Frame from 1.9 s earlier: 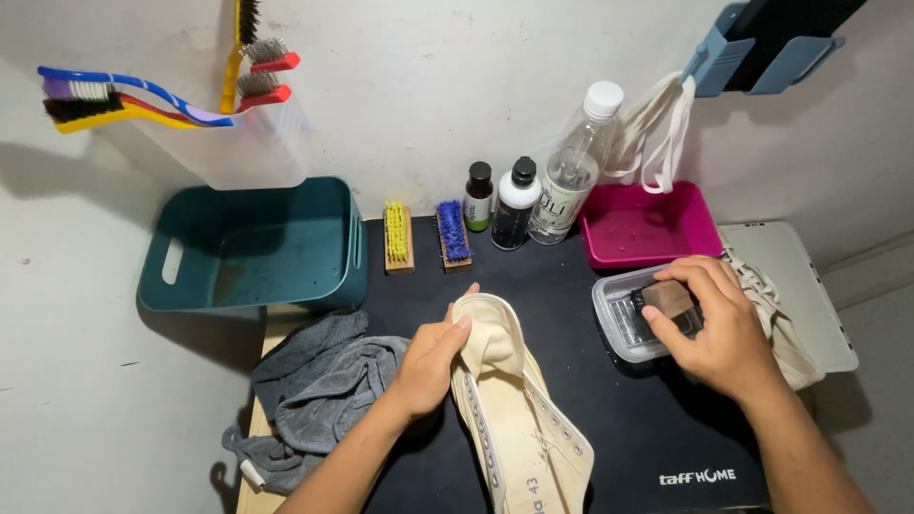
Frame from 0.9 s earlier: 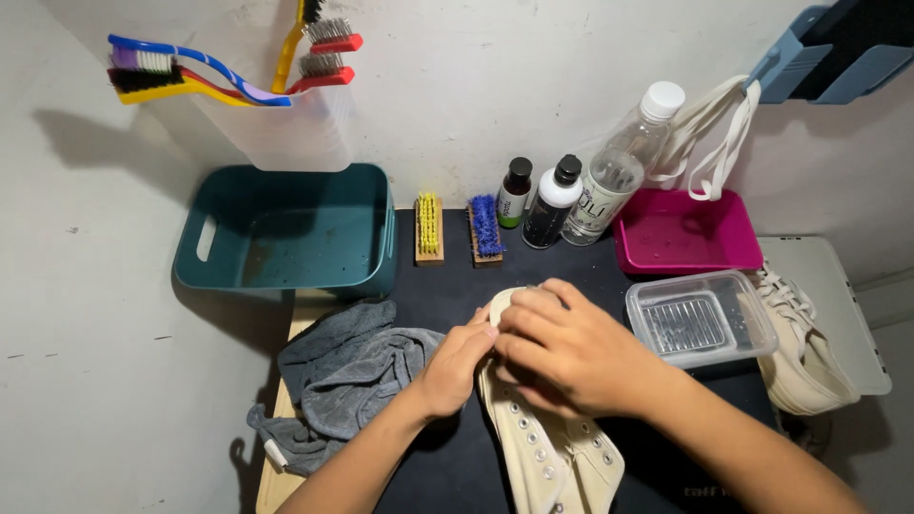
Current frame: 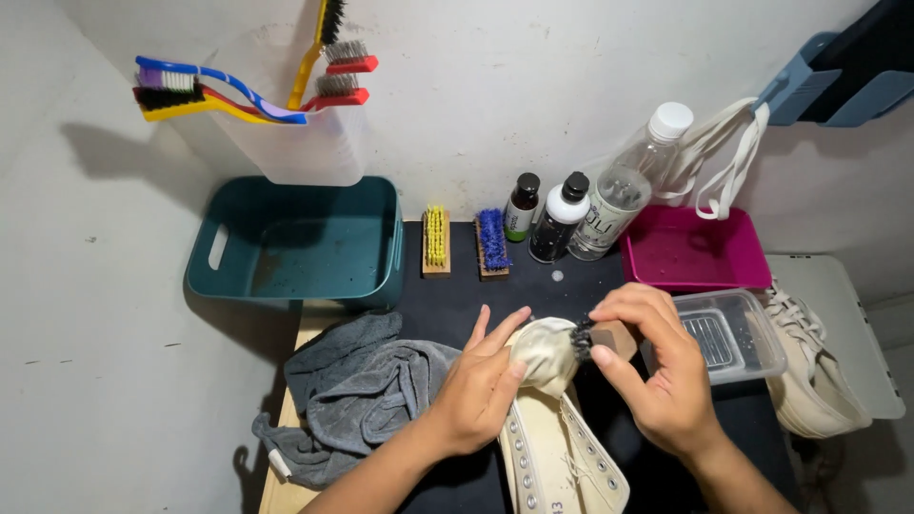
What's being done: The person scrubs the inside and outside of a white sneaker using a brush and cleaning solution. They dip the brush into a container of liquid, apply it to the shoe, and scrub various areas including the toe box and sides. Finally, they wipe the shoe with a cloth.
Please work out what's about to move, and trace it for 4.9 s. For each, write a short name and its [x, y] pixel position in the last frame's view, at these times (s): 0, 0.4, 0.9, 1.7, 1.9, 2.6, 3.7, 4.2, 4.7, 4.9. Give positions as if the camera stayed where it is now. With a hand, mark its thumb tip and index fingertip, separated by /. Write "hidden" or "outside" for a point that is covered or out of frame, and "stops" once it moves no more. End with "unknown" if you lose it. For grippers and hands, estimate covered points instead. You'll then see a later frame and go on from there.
unlaced white canvas sneaker: [550, 435] [543, 463] [522, 491] [495, 433] [470, 436] [472, 427] [472, 424] [479, 424] stops
wooden brush with black bristles: [606, 340] [610, 505] outside [542, 352] [510, 399] [534, 351] [538, 344] [566, 323] [588, 310] [547, 342]
left hand: [519, 365]/[540, 354] [556, 370]/[556, 369] [605, 396]/[617, 394] [575, 335]/[548, 336] [558, 321]/[526, 325] [539, 317]/[535, 325] [549, 303]/[558, 317] [544, 316]/[562, 325] [524, 346]/[561, 317] [518, 348]/[561, 325]
right hand: [601, 354]/[594, 327] [645, 507]/[607, 472] outside/[607, 503] [531, 394]/[535, 372] [493, 411]/[497, 386] [501, 394]/[515, 354] [524, 375]/[554, 347] [539, 361]/[580, 335] [550, 359]/[588, 327] [540, 378]/[568, 339]

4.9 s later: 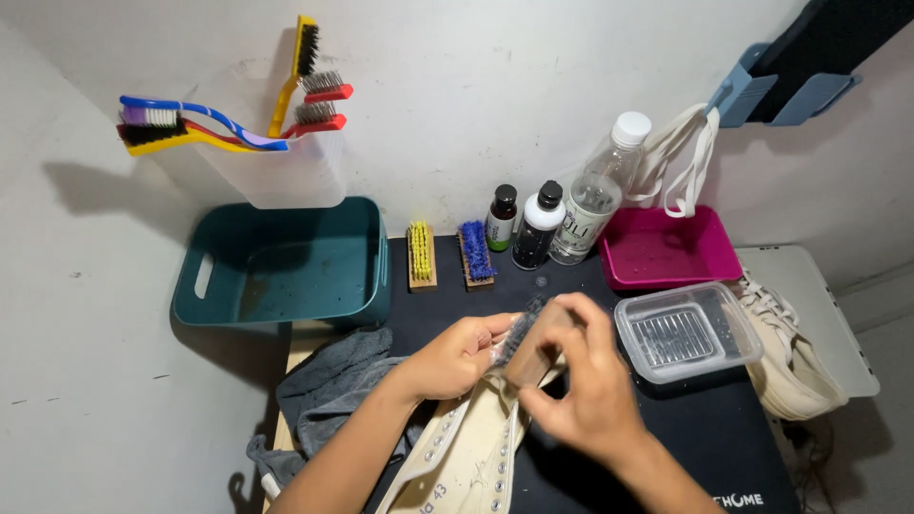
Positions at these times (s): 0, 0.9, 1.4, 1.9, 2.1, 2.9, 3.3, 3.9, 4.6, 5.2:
unlaced white canvas sneaker: [471, 435] [472, 434] [467, 438] [480, 431] [479, 430] [479, 436] [485, 430] stops
wooden brush with black bristles: [531, 346] [530, 352] [485, 409] [516, 357] [514, 368] [510, 395] [511, 350] [523, 329] [524, 326] [503, 355]
left hand: [505, 353]/[545, 329] [515, 332]/[540, 314] [508, 315]/[526, 314] [506, 315]/[526, 311] [505, 316]/[524, 311] [506, 316]/[527, 312] [507, 314]/[528, 313] [509, 314]/[529, 318] [504, 309]/[528, 314] [474, 286]/[521, 312]
right hand: [528, 380]/[551, 341] [516, 387]/[527, 339] [484, 441]/[479, 377] [507, 396]/[521, 333] [511, 391]/[526, 328] [510, 418]/[520, 353] [509, 391]/[523, 344] [518, 369]/[560, 360] [517, 376]/[558, 367] [509, 396]/[539, 379]

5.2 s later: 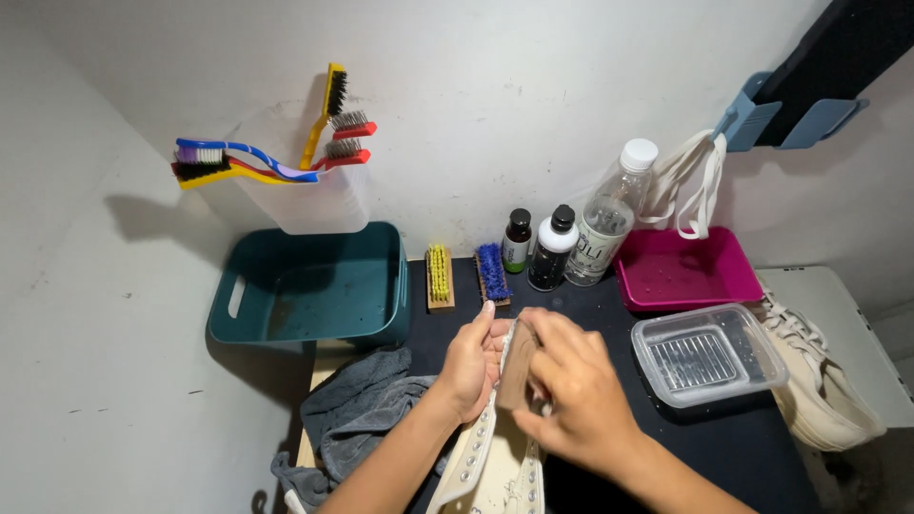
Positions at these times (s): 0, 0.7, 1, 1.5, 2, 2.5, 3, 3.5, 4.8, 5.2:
unlaced white canvas sneaker: [503, 445] [511, 429] [513, 426] [517, 431] [511, 454] [496, 457] [482, 453] [479, 451] [490, 447] [506, 445]
wooden brush with black bristles: [516, 367] [616, 319] [600, 410] [593, 420] [593, 426] [575, 444] [565, 368] [528, 390] [587, 368] [620, 492]
left hand: [489, 301]/[534, 326] [500, 309]/[541, 332] [543, 366]/[549, 330] [561, 378]/[556, 321] [548, 392]/[572, 325] [563, 394]/[566, 326] [547, 346]/[549, 366] [539, 342]/[541, 361] [536, 344]/[546, 325] [511, 404]/[494, 340]
right hand: [522, 408]/[551, 391] [595, 358]/[662, 373] [597, 455]/[656, 458] [574, 455]/[643, 464] [575, 470]/[637, 475] [555, 484]/[610, 491] [538, 403]/[588, 416] [511, 422]/[555, 432] [565, 406]/[630, 409] [654, 498]/[668, 509]

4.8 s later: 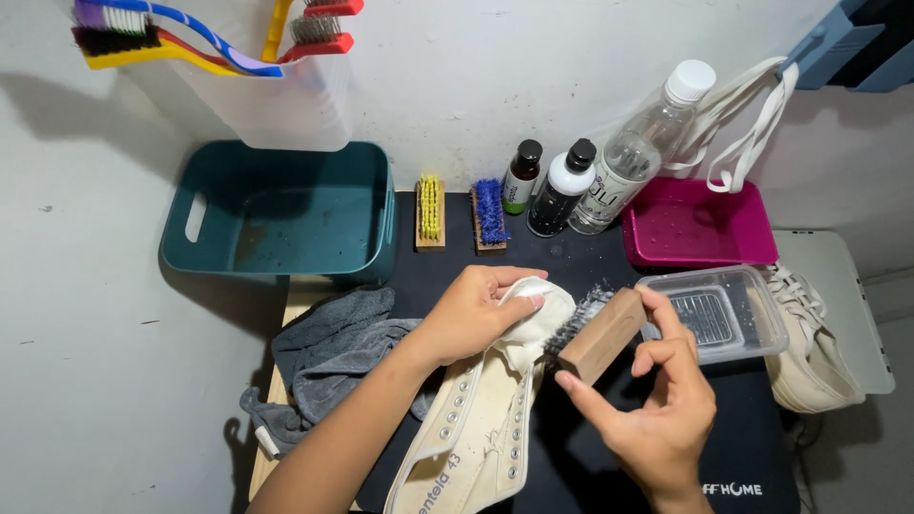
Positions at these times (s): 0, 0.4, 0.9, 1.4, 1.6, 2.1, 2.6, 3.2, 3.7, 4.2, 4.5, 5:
unlaced white canvas sneaker: [478, 407] [497, 408] [490, 421] [501, 423] [515, 420] [513, 426] [503, 428] [510, 427] [510, 412] [510, 391] [504, 405] [499, 403]
wooden brush with black bristles: [597, 334] [611, 460] [630, 480] [624, 494] [693, 494] [711, 326] [730, 329] [492, 445] [446, 494] [463, 460] [461, 507] [491, 414]
left hand: [540, 302]/[551, 280] [506, 366]/[491, 293] [426, 421]/[431, 374] [433, 417]/[442, 384] [444, 427]/[449, 395] [448, 453]/[456, 407] [428, 444]/[452, 421] [440, 441]/[464, 394] [434, 449]/[457, 398] [428, 438]/[460, 397] [421, 436]/[451, 391] [420, 435]/[446, 393]
right hand: [567, 373]/[642, 383] [647, 469]/[659, 479] outside/[666, 487] outside/[649, 479] outside/[709, 457] [685, 342]/[715, 306] [708, 338]/[751, 306] [482, 484]/[507, 418] outside/[461, 450] [443, 506]/[465, 447] outside/[467, 468] [462, 480]/[484, 419]

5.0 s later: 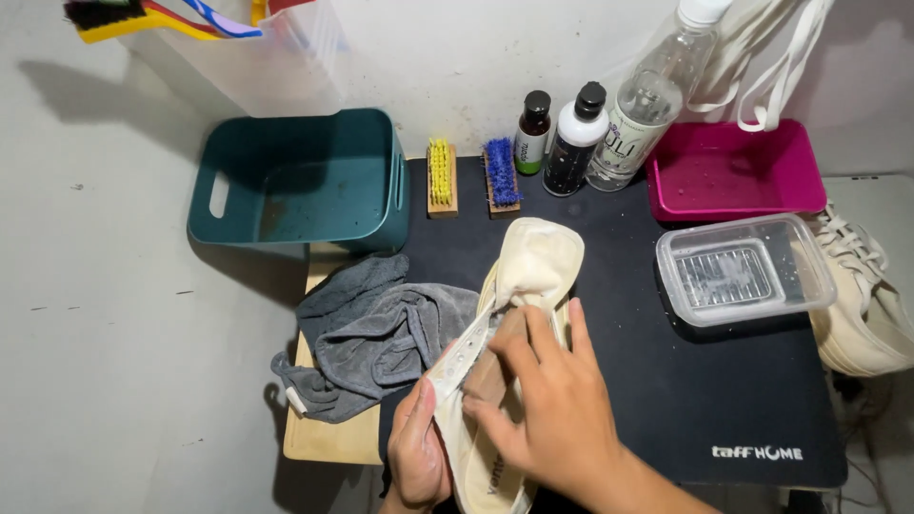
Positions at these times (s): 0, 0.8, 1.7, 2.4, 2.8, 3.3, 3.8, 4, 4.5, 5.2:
unlaced white canvas sneaker: [507, 357] [509, 366] [508, 363] [515, 351] [512, 349] [510, 336] [516, 350] [514, 333] [506, 362] [514, 354]
wooden brush with black bristles: [493, 364] [473, 440] [496, 326] [442, 423] [488, 334] [454, 394] [444, 418] [469, 376] [490, 326] [531, 371]
left hand: [428, 387]/[455, 349] [424, 380]/[460, 348] [433, 385]/[458, 349] [432, 387]/[466, 348] [436, 378]/[466, 348] [438, 382]/[472, 338] [437, 383]/[465, 349] [434, 382]/[461, 347] [435, 383]/[461, 347] [443, 377]/[465, 346]
right hand: [464, 427]/[485, 368] [468, 474]/[462, 433] [469, 396]/[485, 346] [436, 465]/[448, 400] [455, 395]/[478, 345] [450, 421]/[456, 383] [448, 439]/[450, 403] [464, 390]/[472, 365] [472, 376]/[493, 326] [519, 430]/[541, 360]

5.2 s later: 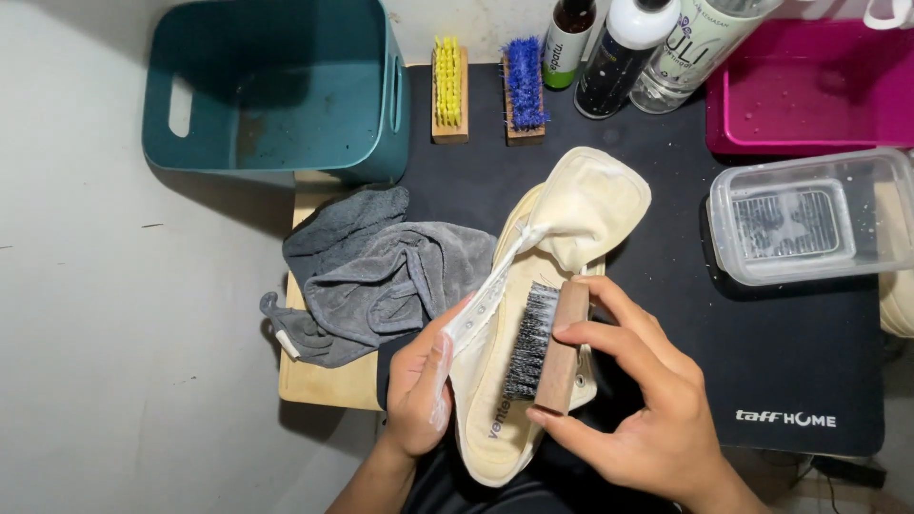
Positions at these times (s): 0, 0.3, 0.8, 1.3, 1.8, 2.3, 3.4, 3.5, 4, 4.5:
unlaced white canvas sneaker: [528, 314] [525, 313] [531, 311] [523, 333] [559, 323] [577, 332] [535, 303] [524, 314] [530, 348] [522, 324]
wooden brush with black bristles: [550, 344] [522, 335] [487, 370] [569, 385] [724, 420] [913, 349] [875, 255] [889, 271] [609, 451] [608, 399]
left hand: [445, 339]/[471, 302] [474, 365]/[487, 315] [459, 362]/[491, 343] [459, 363]/[466, 303] [597, 446]/[558, 388] [554, 418]/[568, 386] [545, 340]/[596, 322] [544, 355]/[568, 318] [560, 416]/[556, 360] [528, 391]/[552, 369]
right hand: [531, 410]/[564, 334] [515, 381]/[525, 333] [479, 416]/[498, 371] [558, 451]/[605, 360] [740, 483]/[763, 391] [881, 392]/outside [826, 268]/outside [845, 295]/outside outside/[619, 419] [577, 456]/[610, 361]

